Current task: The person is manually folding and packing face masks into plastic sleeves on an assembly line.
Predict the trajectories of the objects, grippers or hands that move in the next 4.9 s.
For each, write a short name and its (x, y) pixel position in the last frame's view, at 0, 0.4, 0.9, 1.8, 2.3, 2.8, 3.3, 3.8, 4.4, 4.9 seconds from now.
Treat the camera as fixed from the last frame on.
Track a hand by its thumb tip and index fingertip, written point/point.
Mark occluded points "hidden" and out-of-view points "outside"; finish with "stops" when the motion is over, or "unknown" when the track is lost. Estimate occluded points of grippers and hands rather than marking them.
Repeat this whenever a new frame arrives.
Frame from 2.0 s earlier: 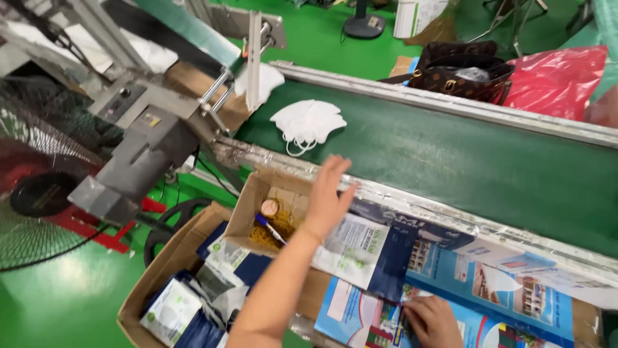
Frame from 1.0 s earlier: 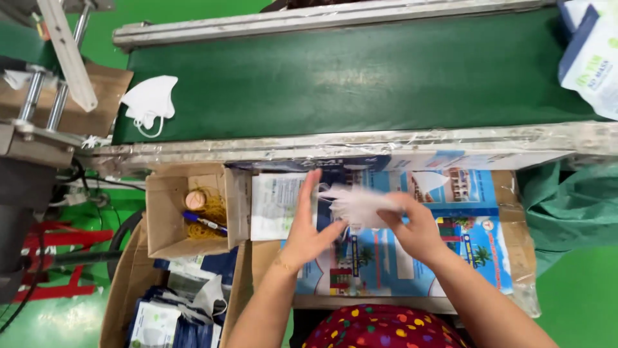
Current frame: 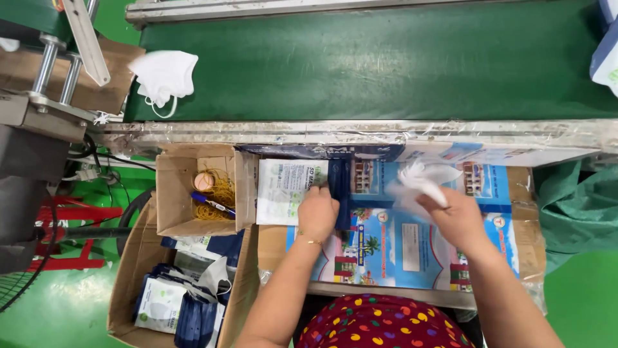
stack of white face masks: (420, 187) (380, 231) (366, 217) (376, 218) hidden hidden hidden hidden hidden hidden
stack of white face masks: (166, 75) (166, 75) (166, 75) (166, 75) (166, 75) (166, 75) (166, 75) (166, 75) (232, 52) (297, 71)
white and navy mask pouch: (301, 193) (305, 187) (326, 192) (384, 220) (361, 209) (375, 220) outside stops
left hand: (332, 200)/(327, 186) (338, 185)/(332, 186) (360, 210)/(353, 203) (363, 200)/(365, 197) (353, 188)/(351, 182) (365, 201)/(364, 199) (370, 200)/(366, 174) (361, 194)/(356, 175) (270, 81)/(240, 25) (297, 94)/(292, 78)
right hand: (422, 201)/(420, 196) (392, 238)/(391, 227) (374, 222)/(375, 193) (375, 229)/(375, 218) (380, 231)/(378, 214) (394, 212)/(395, 210) (405, 192)/(408, 185) (397, 200)/(396, 194) (394, 201)/(394, 195) (392, 202)/(392, 197)

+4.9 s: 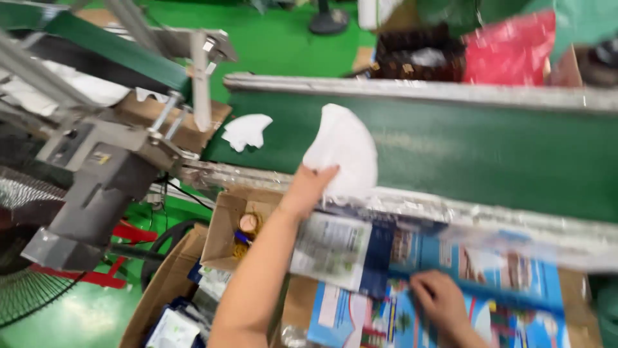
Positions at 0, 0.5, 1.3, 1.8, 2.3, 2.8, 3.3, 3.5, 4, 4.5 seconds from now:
stack of white face masks: (343, 155) (404, 286) (434, 282) (405, 325) (404, 285) hidden hidden hidden hidden hidden
white and navy mask pouch: (340, 253) (340, 253) (329, 252) (345, 265) (351, 282) (378, 313) (378, 297) (384, 323) (452, 227) outside
left hand: (336, 170)/(332, 156) (388, 307)/(369, 236) (360, 268)/(356, 248) (374, 276)/(367, 277) (390, 301)/(382, 299) (396, 302)/(394, 302) (367, 269)/(362, 270) (393, 301)/(392, 297) (354, 261)/(346, 248) (386, 289)/(388, 274)
right hand: (414, 285)/(415, 280) (407, 302)/(412, 278) (444, 284)/(437, 290) (411, 336)/(403, 309) (408, 305)/(403, 293) (395, 336)/(400, 331) (406, 324)/(400, 302) (406, 311)/(403, 286) (474, 258)/(469, 247) (390, 303)/(389, 294)

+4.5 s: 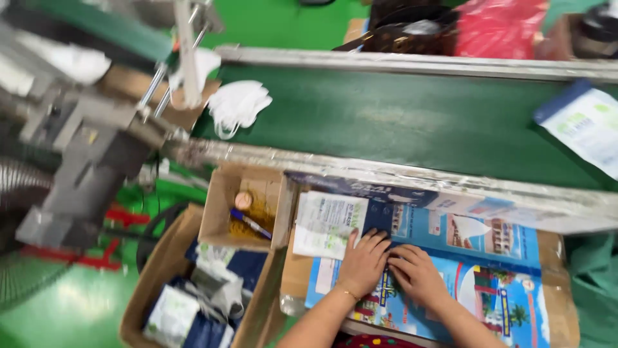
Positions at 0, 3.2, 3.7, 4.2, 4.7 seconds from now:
stack of white face masks: (238, 104) (238, 104) (238, 104) (238, 104) (289, 113)
right hand: (392, 269)/(390, 260) (460, 205)/(468, 173) (464, 197)/(476, 170) (460, 192)/(476, 166) (454, 206)/(470, 177)

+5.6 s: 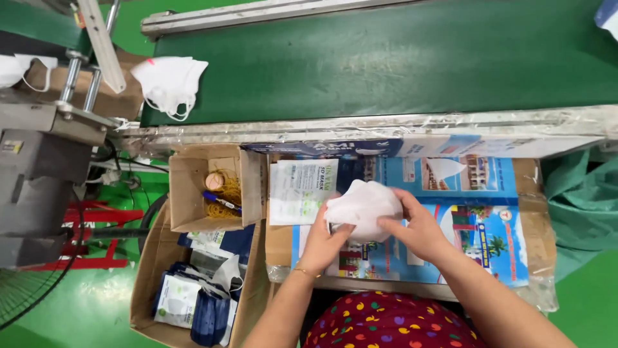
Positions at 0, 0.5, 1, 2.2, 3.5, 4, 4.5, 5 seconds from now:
stack of white face masks: (364, 210) (380, 223) (484, 287) (381, 212) hidden hidden hidden hidden
stack of white face masks: (172, 83) (172, 83) (172, 83) (172, 83) (172, 83) (238, 65) (382, 197) (387, 226)
white and navy mask pouch: (309, 190) (309, 190) (310, 196) (346, 213) (341, 248) (528, 42) stops
left hand: (350, 227)/(339, 201) (369, 248)/(374, 197) (342, 200)/(337, 183) (358, 212)/(350, 198) (346, 214)/(345, 211) (244, 89)/(223, 71) (358, 216)/(351, 182) (380, 231)/(385, 195)
right hand: (381, 227)/(387, 192) (376, 236)/(378, 207) (455, 247)/(437, 233) (379, 228)/(376, 222) (379, 222)/(378, 216) (421, 194)/(412, 188) (396, 207)/(398, 183) (380, 237)/(380, 215)

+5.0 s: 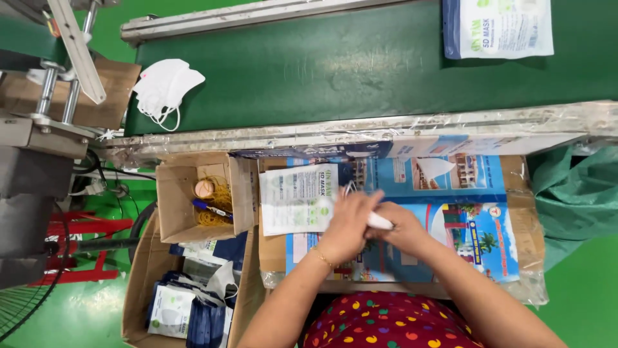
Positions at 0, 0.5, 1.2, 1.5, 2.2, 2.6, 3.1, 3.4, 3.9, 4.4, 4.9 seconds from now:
stack of white face masks: (377, 220) (407, 206) (353, 220) (367, 206) hidden hidden hidden hidden hidden hidden hidden
stack of white face masks: (167, 87) (167, 87) (167, 87) (167, 87) (167, 87) (167, 87) (228, 73) (286, 77) (371, 207) (371, 217) (390, 216)
white and navy mask pouch: (304, 198) (303, 203) (320, 192) (325, 195) (344, 235) (351, 241) (520, 33) stops
white and navy mask pouch: hidden hidden hidden (300, 189) (300, 189) (300, 189) (300, 189) (300, 189) (300, 189) (300, 189) (308, 179)
left hand: (371, 226)/(374, 190) (349, 210)/(342, 191) (356, 219)/(354, 207) (353, 214)/(349, 214) (337, 206)/(335, 202) (349, 222)/(345, 217) (246, 102)/(219, 64) (279, 107)/(274, 89) (347, 211)/(348, 181) (363, 222)/(366, 191) (335, 196)/(335, 177)
right hand: (371, 233)/(370, 210) (420, 210)/(415, 202) (364, 219)/(365, 207) (369, 204)/(370, 194) (366, 230)/(365, 216) (368, 224)/(365, 218) (414, 195)/(403, 186) (406, 195)/(399, 177) (382, 216)/(388, 192) (368, 229)/(367, 206) (389, 224)/(382, 209)

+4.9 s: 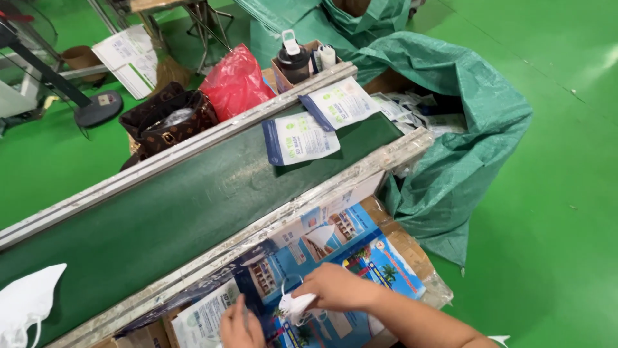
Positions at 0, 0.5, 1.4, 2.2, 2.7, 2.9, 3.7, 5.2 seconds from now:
stack of white face masks: (295, 305) (299, 285) (289, 296) (290, 322) hidden hidden hidden hidden
stack of white face masks: (27, 302) (27, 302) (27, 302) (27, 302) (27, 302) (27, 302) (27, 302) (260, 292)
white and navy mask pouch: (210, 319) (211, 318) (240, 311) (280, 331) (274, 330) (277, 329) (282, 330) (297, 128)
right hand: (308, 312)/(295, 302) (321, 294)/(300, 282) (285, 301)/(294, 292) (297, 333)/(292, 325) (295, 335)/(288, 325) (293, 323)/(290, 316) (295, 308)/(302, 302) (280, 303)/(273, 281)

